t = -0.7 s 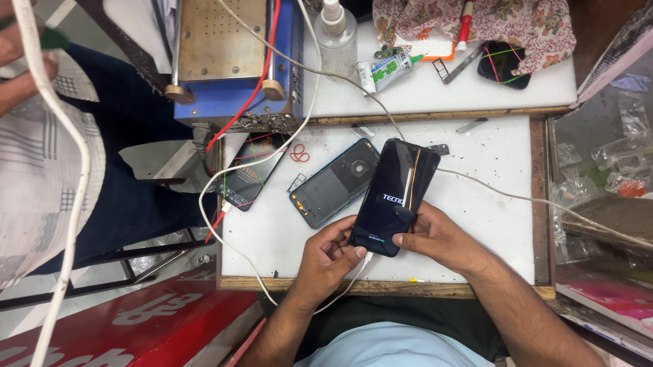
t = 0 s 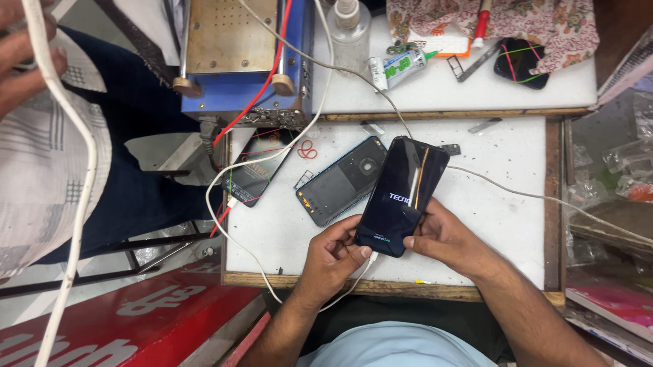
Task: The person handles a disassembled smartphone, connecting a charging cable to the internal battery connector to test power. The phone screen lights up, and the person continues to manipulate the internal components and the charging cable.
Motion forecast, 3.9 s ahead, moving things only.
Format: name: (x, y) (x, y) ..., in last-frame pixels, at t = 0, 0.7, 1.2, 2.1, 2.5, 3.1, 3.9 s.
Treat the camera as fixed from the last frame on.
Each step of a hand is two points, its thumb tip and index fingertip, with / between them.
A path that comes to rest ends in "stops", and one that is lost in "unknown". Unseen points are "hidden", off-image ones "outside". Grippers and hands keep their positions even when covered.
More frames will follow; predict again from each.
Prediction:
right hand: (407, 241)/(396, 206) (406, 239)/(395, 203) (407, 240)/(396, 200) (408, 243)/(397, 194) (410, 243)/(397, 191) (408, 241)/(395, 193) (404, 234)/(400, 201)

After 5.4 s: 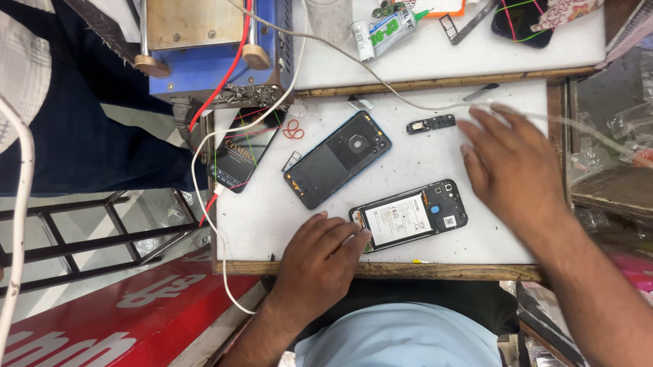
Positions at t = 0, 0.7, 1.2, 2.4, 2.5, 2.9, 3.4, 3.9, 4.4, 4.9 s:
small black speaker module strip: (431, 123) (431, 123) (431, 123) (431, 123) (431, 123) (441, 147) (434, 151) (451, 155) (446, 161) (395, 181)
left hand: (358, 249)/(365, 232) (417, 134)/(413, 126) (420, 129)/(422, 120) (411, 123)/(417, 113) (415, 133)/(417, 120) (412, 144)/(424, 135) (412, 157)/(416, 149) (426, 158)/(425, 152) (415, 162)/(411, 149) (378, 185)/(373, 182)
right hand: (465, 153)/(460, 125) (465, 131)/(461, 110) (449, 139)/(454, 114) (507, 129)/(479, 113) (506, 131)/(482, 114) (491, 130)/(481, 114) (516, 181)/(514, 168) (473, 162)/(479, 150) (472, 171)/(476, 160) (455, 184)/(451, 169)

